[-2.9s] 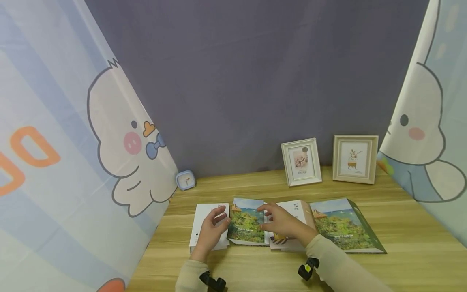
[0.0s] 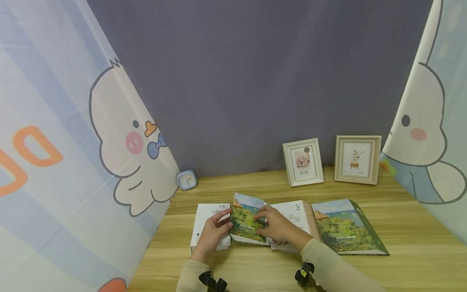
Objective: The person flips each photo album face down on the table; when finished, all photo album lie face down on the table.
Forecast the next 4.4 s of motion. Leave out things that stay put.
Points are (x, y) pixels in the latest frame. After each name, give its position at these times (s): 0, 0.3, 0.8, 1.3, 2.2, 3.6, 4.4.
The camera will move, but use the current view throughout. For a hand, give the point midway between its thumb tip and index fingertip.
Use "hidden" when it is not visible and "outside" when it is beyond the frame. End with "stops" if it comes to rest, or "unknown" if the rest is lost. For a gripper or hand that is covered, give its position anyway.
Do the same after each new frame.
right hand: (254, 230) (254, 230) (252, 229) (250, 228) (246, 224) (245, 218) (248, 218)

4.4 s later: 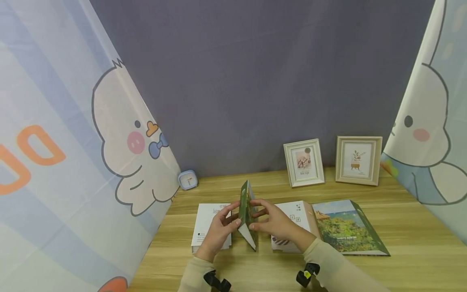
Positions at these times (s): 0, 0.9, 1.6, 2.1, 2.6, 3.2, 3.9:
small green landscape-cover photo album: (247, 216) (252, 216) (260, 216) (261, 216) (260, 217) (259, 218) (257, 220)
left hand: (239, 215) (245, 218) (252, 226) (253, 227) stops
right hand: (249, 218) (257, 217) (268, 218) (270, 217) (271, 217) (271, 218) (271, 221)

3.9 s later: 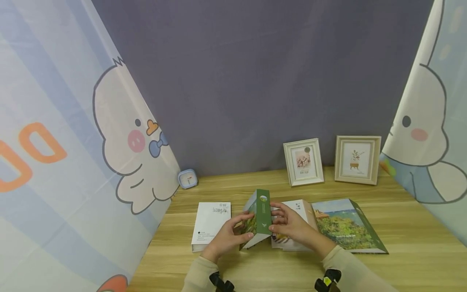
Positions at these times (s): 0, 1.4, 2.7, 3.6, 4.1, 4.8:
left hand: (253, 229) (253, 233) (251, 234) (250, 233) (250, 235) (240, 227)
right hand: (271, 219) (269, 227) (266, 232) (262, 235) (262, 235) (257, 227)

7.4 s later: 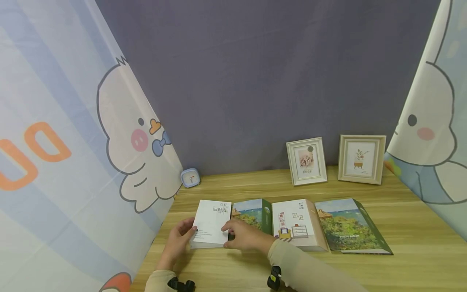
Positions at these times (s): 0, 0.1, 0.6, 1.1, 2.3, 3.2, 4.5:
left hand: (192, 227) (192, 227) (192, 226) (190, 224) (194, 218) (201, 217) (206, 229)
right hand: (220, 245) (220, 246) (218, 246) (218, 246) (215, 235) (215, 223) (220, 220)

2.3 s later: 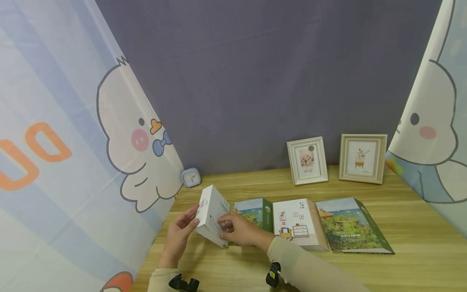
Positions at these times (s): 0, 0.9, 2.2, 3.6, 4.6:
left hand: (194, 218) (202, 217) (206, 229) (206, 235) (204, 239)
right hand: (216, 234) (215, 223) (220, 220) (222, 230) (219, 236)

